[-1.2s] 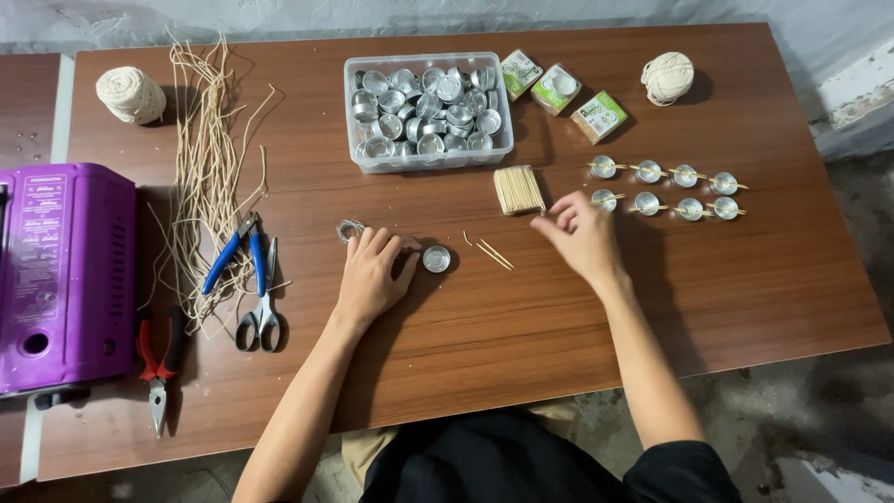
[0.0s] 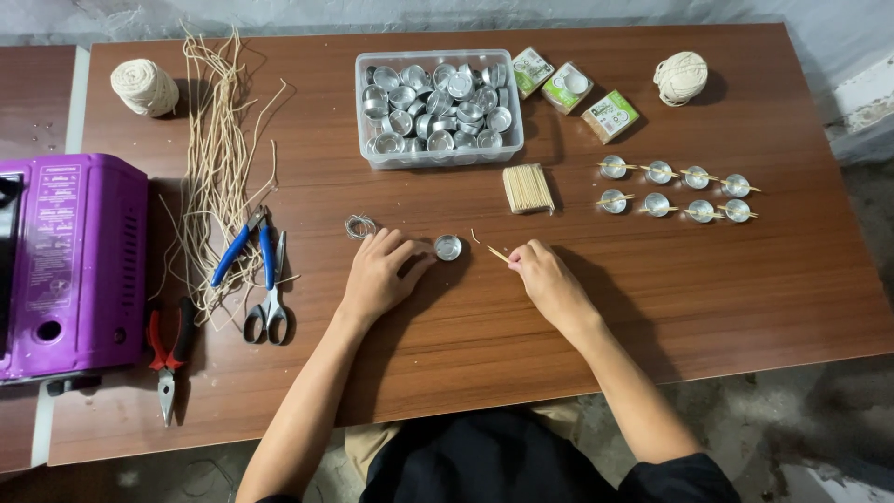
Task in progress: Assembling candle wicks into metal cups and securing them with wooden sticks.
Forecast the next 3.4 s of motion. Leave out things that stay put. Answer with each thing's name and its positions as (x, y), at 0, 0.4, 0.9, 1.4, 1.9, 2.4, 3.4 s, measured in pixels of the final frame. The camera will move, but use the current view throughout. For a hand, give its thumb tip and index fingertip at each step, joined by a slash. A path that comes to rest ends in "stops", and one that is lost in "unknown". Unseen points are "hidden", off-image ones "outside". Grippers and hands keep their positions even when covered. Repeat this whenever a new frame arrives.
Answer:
pair of thin wooden sticks: (501, 256) (504, 265) (504, 266) (500, 265) (471, 240) (492, 299) (455, 249)
small grey wiry bundle: (360, 226) (360, 226) (313, 218) stops
left hand: (432, 259)/(426, 251) (377, 245)/(364, 207) (331, 232)/(328, 218) (371, 270)/(355, 272) (399, 217)/(400, 218) (387, 248)/(380, 242) (432, 249)/(431, 233)
right hand: (510, 268)/(518, 265) (516, 276)/(526, 276) (518, 273)/(525, 277) (507, 280)/(515, 274) (478, 245)/(481, 246) (492, 297)/(488, 302) (471, 251)/(465, 250)

